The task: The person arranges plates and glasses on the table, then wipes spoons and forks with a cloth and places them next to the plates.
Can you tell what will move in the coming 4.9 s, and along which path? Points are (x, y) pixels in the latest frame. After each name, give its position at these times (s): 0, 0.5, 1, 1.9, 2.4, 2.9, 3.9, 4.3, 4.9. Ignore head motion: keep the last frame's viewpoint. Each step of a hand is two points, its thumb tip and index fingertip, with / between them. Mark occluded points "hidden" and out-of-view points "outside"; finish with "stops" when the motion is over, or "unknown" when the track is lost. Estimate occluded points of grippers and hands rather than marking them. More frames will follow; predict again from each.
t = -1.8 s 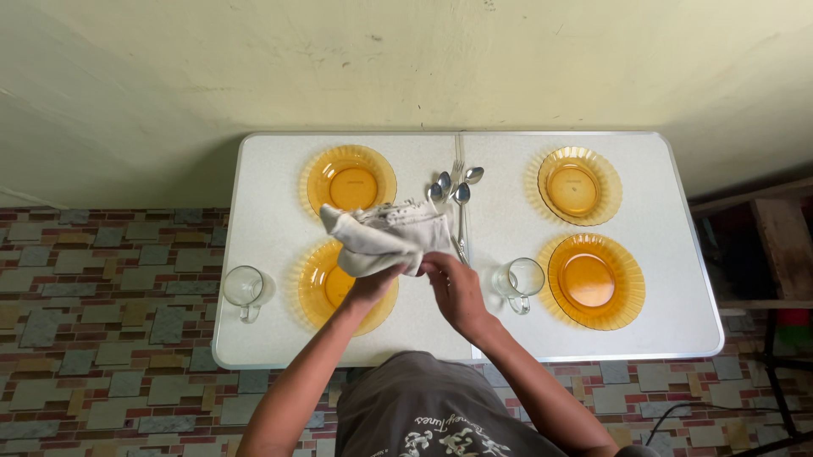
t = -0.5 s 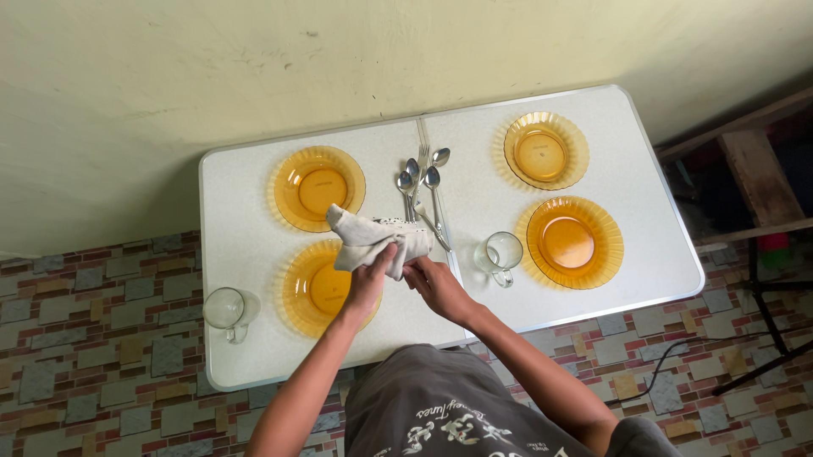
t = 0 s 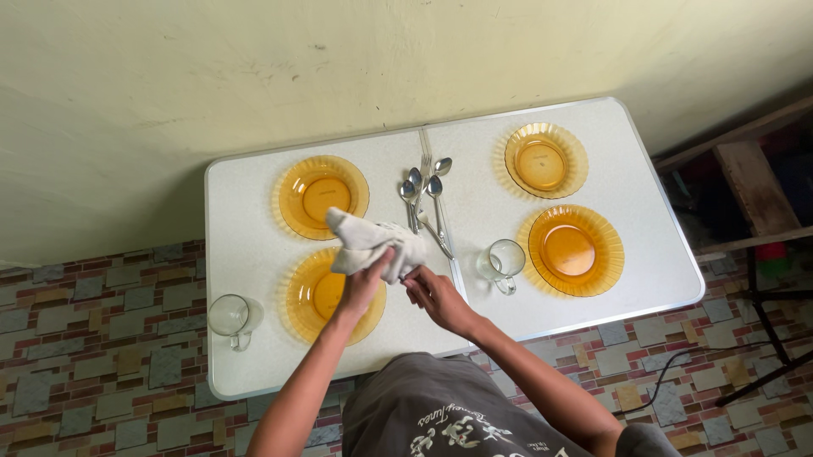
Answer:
white cloth: (376, 245) (364, 230) (389, 242) (344, 236) (375, 235) (389, 242) (396, 235) (394, 239) (386, 223)
metal fork: hidden (400, 273) (404, 266) (413, 255) (406, 268) hidden hidden hidden (414, 259)
left hand: (387, 250)/(390, 238) (382, 240)/(389, 235) (395, 247)/(402, 241) (342, 252)/(349, 229) (380, 244)/(387, 232) (395, 249)/(396, 233) (403, 246)/(404, 231) (402, 247)/(405, 238) (399, 230)/(404, 226)
right hand: (406, 284)/(411, 287) (409, 286)/(412, 287) (411, 275)/(411, 278) (422, 271)/(425, 265) (404, 277)/(414, 273) (413, 273)/(418, 271) (413, 265)/(418, 263) (413, 269)/(418, 270) (420, 267)/(426, 269)

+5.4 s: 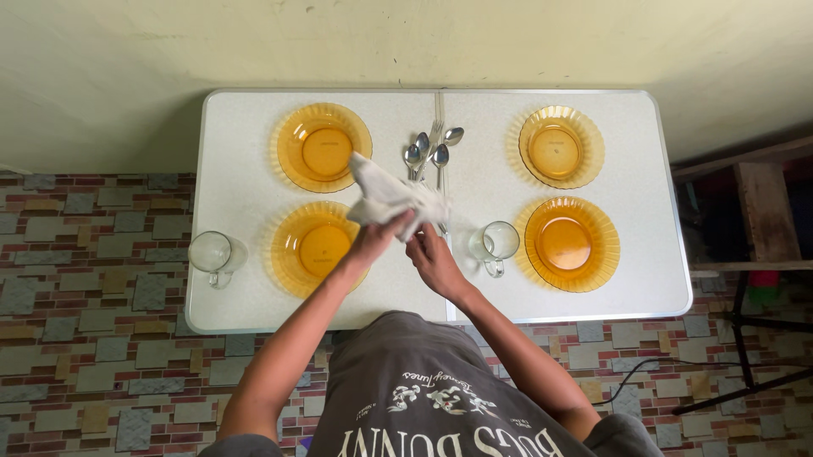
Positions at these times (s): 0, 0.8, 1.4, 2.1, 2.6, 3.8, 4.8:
white cloth: (395, 199) (321, 175) (373, 200) (371, 190) (391, 200) (223, 186) (228, 205)
metal fork: (405, 229) (390, 236) (405, 212) (394, 228) hidden (304, 243) (299, 258)
left hand: (404, 213)/(408, 202) (318, 186)/(329, 171) (382, 221)/(386, 205) (389, 197)/(393, 187) (397, 207)/(399, 188) (236, 191)/(246, 184) (238, 209)/(246, 198)
right hand: (407, 239)/(413, 241) (409, 254)/(415, 257) (421, 234)/(427, 230) (409, 245)/(416, 247) (404, 240)/(412, 242) (350, 256)/(347, 251) (326, 264)/(331, 260)

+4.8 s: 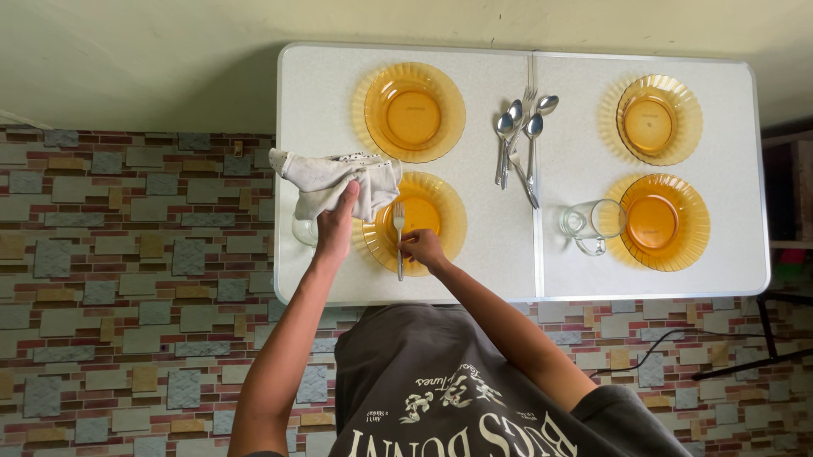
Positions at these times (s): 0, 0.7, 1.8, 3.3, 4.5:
white cloth: (337, 182) (345, 181) (384, 207) (475, 175) (561, 167)
metal fork: (399, 240) (400, 241) (428, 235) stops
metal spoon: (531, 151) (531, 151) (537, 150) (566, 171) (638, 205)
left hand: (352, 186)/(352, 174) (359, 186)/(360, 175) (401, 234)/(401, 211) (495, 201)/(490, 178) (580, 175)/(571, 161)
right hand: (400, 245)/(402, 241) (397, 246)/(402, 239) (526, 164)/(532, 165) (538, 200)/(529, 187) (588, 225)/(579, 222)

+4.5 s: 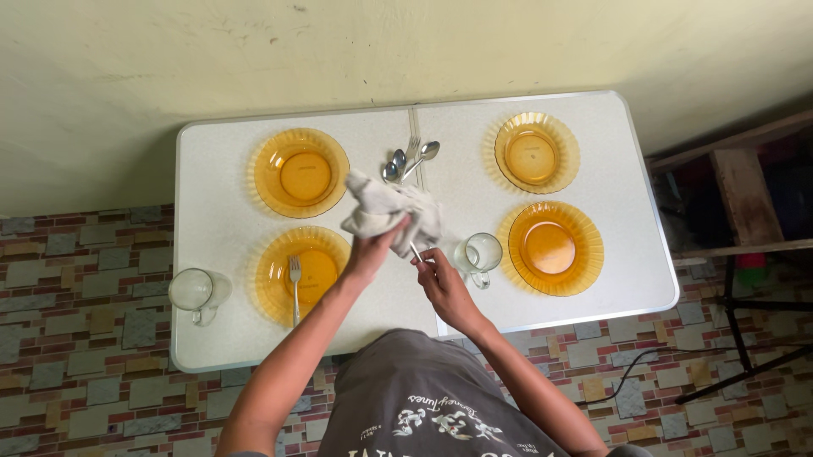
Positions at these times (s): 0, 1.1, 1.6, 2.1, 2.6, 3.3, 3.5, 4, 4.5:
white cloth: (391, 212) (363, 214) (353, 217) (360, 215) (353, 217) (336, 222) (343, 225) (315, 204) (366, 221)
metal spoon: (414, 250) (350, 252) (327, 261) (346, 264) (334, 267) (314, 272) (308, 276) (337, 256) hidden
left hand: (405, 218)/(405, 205) (373, 221)/(373, 207) (366, 225)/(368, 214) (370, 225)/(372, 215) (365, 226)/(369, 215) (352, 231)/(349, 212) (356, 230)/(356, 212) (327, 214)/(327, 194) (367, 236)/(376, 215)
right hand: (419, 264)/(416, 261) (388, 258)/(385, 257) (375, 262)/(370, 264) (379, 263)/(374, 266) (380, 251)/(376, 272) (373, 265)/(370, 288) (372, 263)/(368, 284) (395, 258)/(382, 278) (380, 253)/(382, 253)

